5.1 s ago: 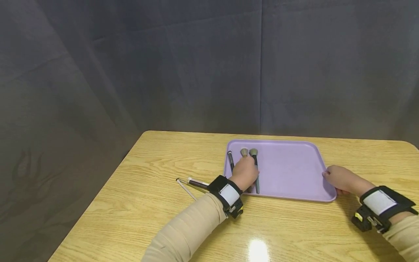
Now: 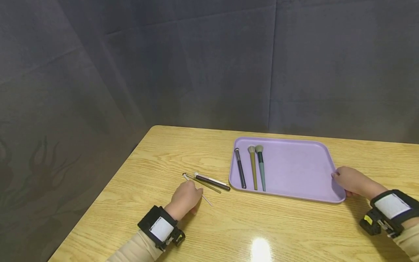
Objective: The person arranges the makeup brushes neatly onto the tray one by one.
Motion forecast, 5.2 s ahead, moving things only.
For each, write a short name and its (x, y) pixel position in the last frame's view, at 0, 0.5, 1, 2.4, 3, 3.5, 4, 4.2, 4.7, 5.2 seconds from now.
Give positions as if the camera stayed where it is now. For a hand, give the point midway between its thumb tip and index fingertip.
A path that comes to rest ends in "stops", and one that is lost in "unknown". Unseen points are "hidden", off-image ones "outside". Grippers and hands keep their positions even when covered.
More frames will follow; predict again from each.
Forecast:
thin white makeup brush: (198, 190) (191, 187) (186, 177) (205, 169) (214, 170) (219, 169) (225, 170) (230, 170) (235, 170) (241, 171)
left hand: (201, 191) (195, 188) (188, 185) (208, 170) (216, 169) (220, 168) (227, 168) (231, 168) (236, 169) (242, 169)

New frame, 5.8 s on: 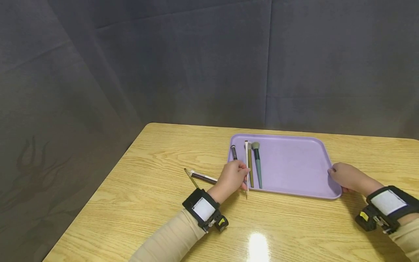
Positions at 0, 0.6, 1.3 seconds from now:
thin white makeup brush: (247, 170) (259, 171) (267, 172)
left hand: (247, 168) (258, 169) (265, 170)

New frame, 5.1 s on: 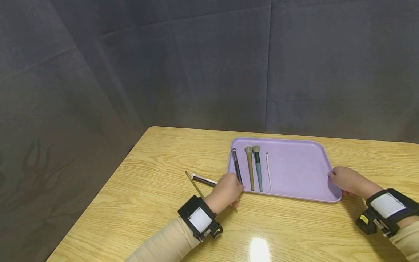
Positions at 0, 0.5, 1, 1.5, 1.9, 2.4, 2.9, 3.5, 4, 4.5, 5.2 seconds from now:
thin olive-gold makeup brush: (197, 188) (197, 188) (197, 188) (197, 188) (197, 188) (197, 188) (197, 188) (190, 185) (188, 181) (195, 177) (210, 174)
left hand: (240, 188) (234, 188) (229, 191) (222, 194) (217, 196) (208, 193) (203, 193) (193, 186) (191, 184) (199, 179) (211, 172)

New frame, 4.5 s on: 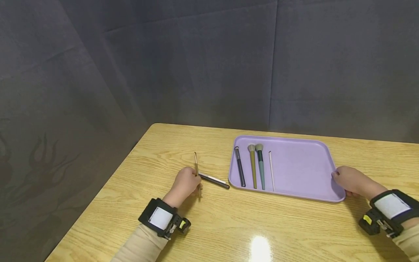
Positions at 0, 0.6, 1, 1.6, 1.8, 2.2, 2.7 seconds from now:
thin olive-gold makeup brush: (197, 175) (213, 172) (217, 172) (228, 173) (231, 173) (236, 172) (246, 171)
left hand: (201, 176) (214, 170) (218, 171) (228, 171) (231, 171) (236, 169) (245, 168)

